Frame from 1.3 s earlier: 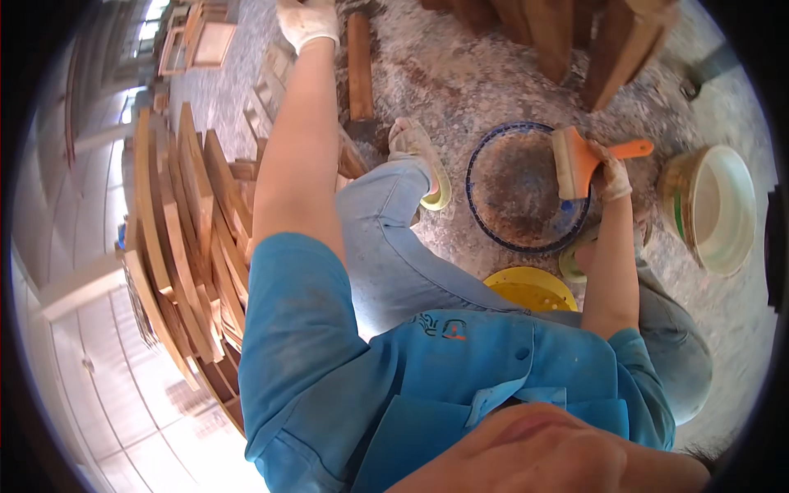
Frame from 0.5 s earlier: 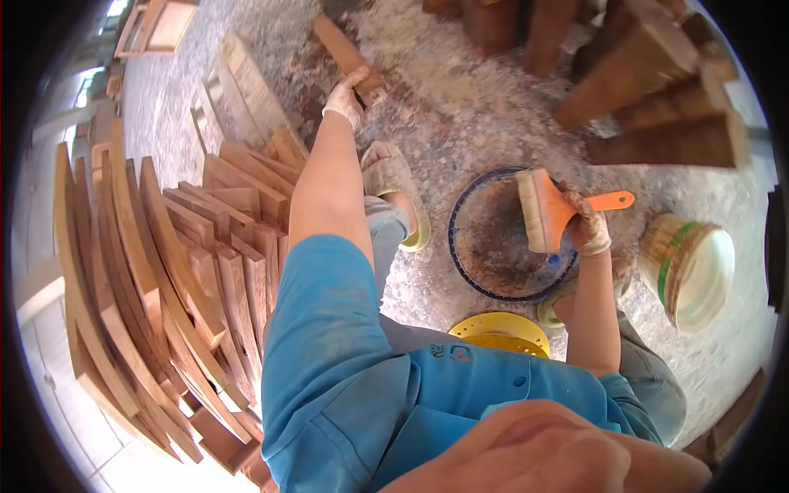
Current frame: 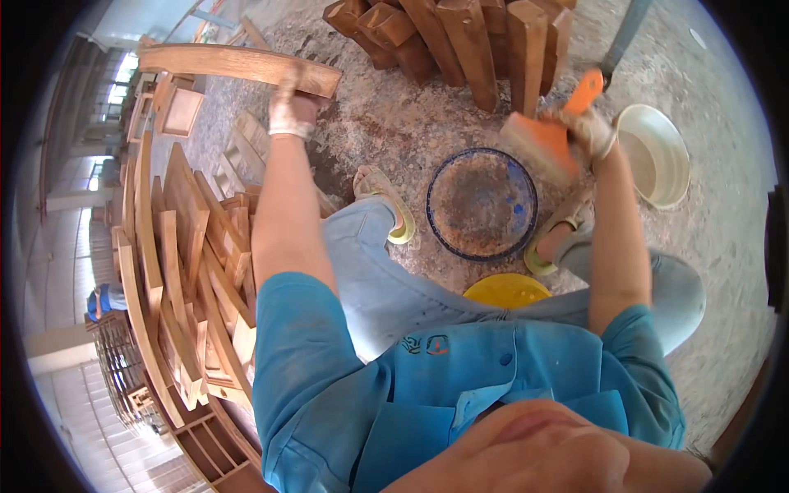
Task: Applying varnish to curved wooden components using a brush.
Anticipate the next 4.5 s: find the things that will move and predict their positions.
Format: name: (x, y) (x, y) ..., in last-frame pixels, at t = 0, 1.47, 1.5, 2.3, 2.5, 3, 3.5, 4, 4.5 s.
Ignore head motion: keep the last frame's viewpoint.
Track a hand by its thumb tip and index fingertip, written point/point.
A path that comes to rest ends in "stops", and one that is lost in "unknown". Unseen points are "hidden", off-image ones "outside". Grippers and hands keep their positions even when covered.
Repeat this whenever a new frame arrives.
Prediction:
curved wooden leg: (240, 64) (462, 155) (457, 157) (459, 158) (439, 142) (431, 156) (435, 162) (420, 159) (423, 167)
wide orange brush: (557, 133) (651, 155) (651, 155) (542, 145) (520, 146) (492, 181) (499, 189) (473, 178) (482, 185)
left hand: (294, 70)/(298, 66) (435, 144)/(441, 95) (430, 143)/(434, 97) (434, 111)/(447, 94) (425, 131)/(433, 99) (408, 145)/(414, 102) (344, 144)/(351, 117) (347, 134)/(346, 110) (381, 172)/(394, 121)
right hand: (554, 127)/(549, 115) (652, 149)/(647, 142) (653, 145)/(647, 139) (552, 125)/(544, 110) (539, 129)/(533, 111) (504, 168)/(499, 157) (496, 184)/(496, 175) (468, 171)/(469, 162) (482, 151)/(477, 141)

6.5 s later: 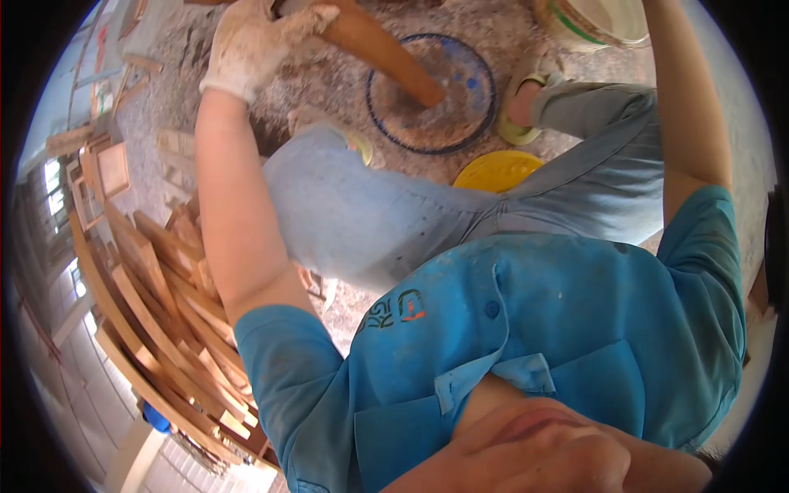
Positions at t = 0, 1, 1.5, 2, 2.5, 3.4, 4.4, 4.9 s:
curved wooden leg: (374, 44) (313, 48) (279, 53) (269, 54) (331, 60) (292, 63) (333, 82) (327, 73)
wide orange brush: hidden outside (367, 47) (369, 67) (438, 68) (390, 76) (458, 93) (417, 86)

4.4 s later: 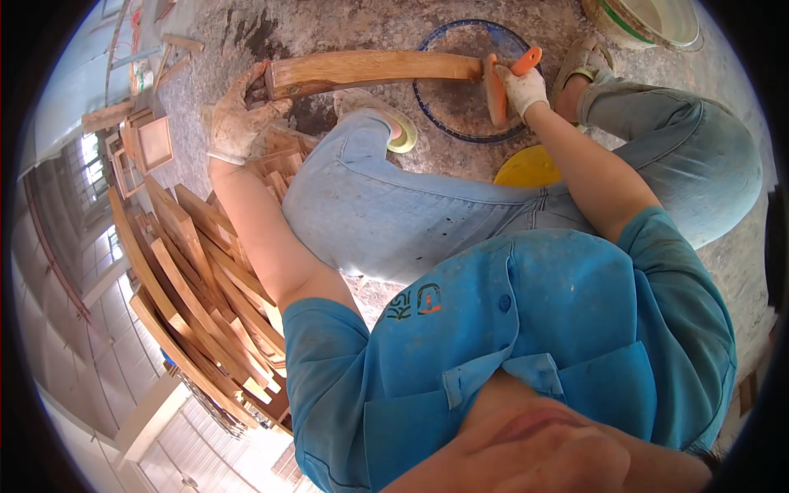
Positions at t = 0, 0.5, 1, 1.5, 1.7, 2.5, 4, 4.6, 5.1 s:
curved wooden leg: (374, 67) (366, 59) (366, 39) (415, 44) (418, 63) (401, 45) (436, 48) (402, 68) (386, 76)
wide orange brush: (503, 81) (460, 75) (466, 15) outside outside outside outside outside (471, 45)
left hand: (287, 104)/(272, 65) (299, 86)/(284, 42) (355, 61)/outside (400, 40)/outside (397, 40)/outside (380, 46)/outside (415, 42)/outside (368, 88)/(378, 28) (340, 114)/(317, 46)
right hand: (492, 69)/(492, 64) (465, 70)/(455, 57) outside outside outside unknown

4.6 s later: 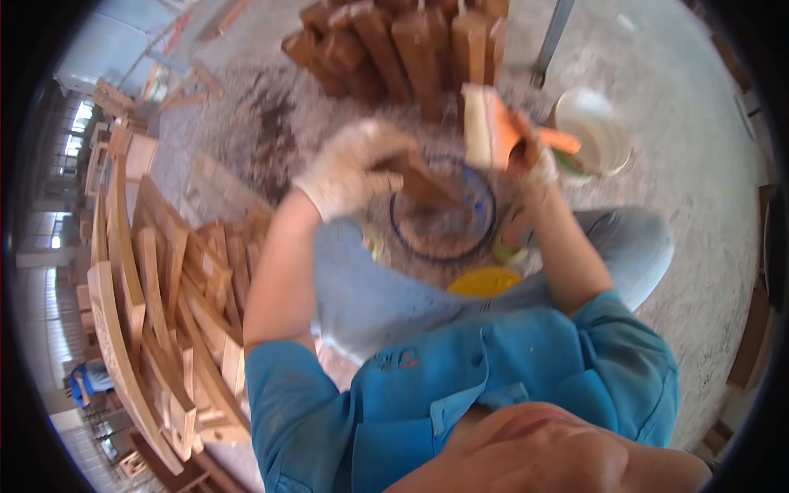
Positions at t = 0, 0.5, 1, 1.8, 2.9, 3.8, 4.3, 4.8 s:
curved wooden leg: (419, 179) (396, 184) (406, 186) (399, 191) (383, 182) (426, 166) (429, 167) (432, 169)
wide orange brush: (509, 132) (453, 177) (397, 155) (443, 166) (441, 180) (475, 203) (458, 201) (489, 212)
left hand: (391, 186)/(414, 146) (359, 200)/(361, 143) (340, 203)/(339, 160) (343, 206)/(362, 159) (328, 204)/(342, 154) (395, 119)/(377, 94) unknown
right hand: (513, 119)/(502, 109) (459, 162)/(456, 157) (406, 141)/(400, 129) (454, 160)/(452, 153) (448, 180)/(447, 171) (475, 193)/(475, 191) (452, 200)/(450, 193) (475, 203)/(473, 203)

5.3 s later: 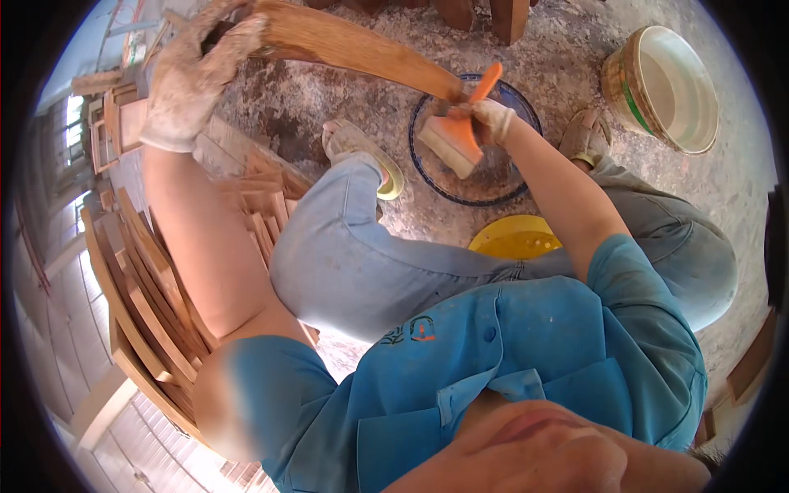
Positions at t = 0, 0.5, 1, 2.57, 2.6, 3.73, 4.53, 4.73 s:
curved wooden leg: (351, 47) (326, 10) (342, 20) (350, 12) stops
wide orange brush: (460, 127) (445, 95) (458, 58) (754, 195) (758, 188) (764, 186) (732, 176) (745, 212)
left hand: (255, 27)/(253, 3) (257, 18)/outside (244, 36)/outside (372, 133)/(370, 107) (379, 153)/(375, 126) (448, 201)/(452, 178) (487, 154)/(491, 151) (439, 146)/(441, 123)
right hand: (450, 113)/(449, 114) (438, 81)/(434, 76) (454, 64)/(452, 59) unknown

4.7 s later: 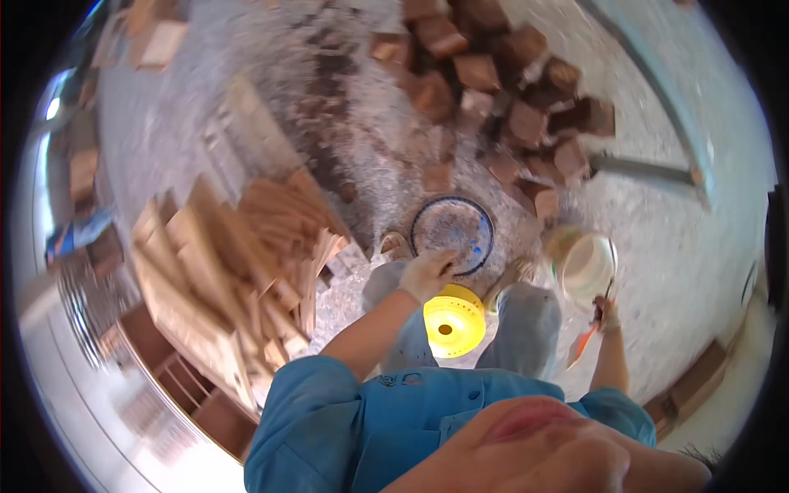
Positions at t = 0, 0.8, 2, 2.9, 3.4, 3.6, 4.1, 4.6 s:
wide orange brush: (584, 338) hidden (238, 455) (139, 355) (118, 313) (108, 280) (91, 221) (89, 110)
white bucket with green stripe: (581, 266) (608, 304) (353, 459) (260, 437) (179, 374) (156, 326) (105, 201) (105, 100)
left hand: (449, 273)/(453, 259) (400, 476)/(396, 464) (344, 471)/(354, 469) (245, 438)/(253, 442) (174, 382)/(175, 380) (144, 335)/(149, 336) (95, 212)/(99, 209) (86, 111)/(92, 105)
right hand: (589, 290)/(589, 284) (616, 343)/(618, 330) (226, 450)/(226, 446) (123, 349)/(127, 343) (108, 299)/(113, 303) (100, 272)/(107, 273) (93, 214)/(86, 205) (87, 118)/(89, 106)

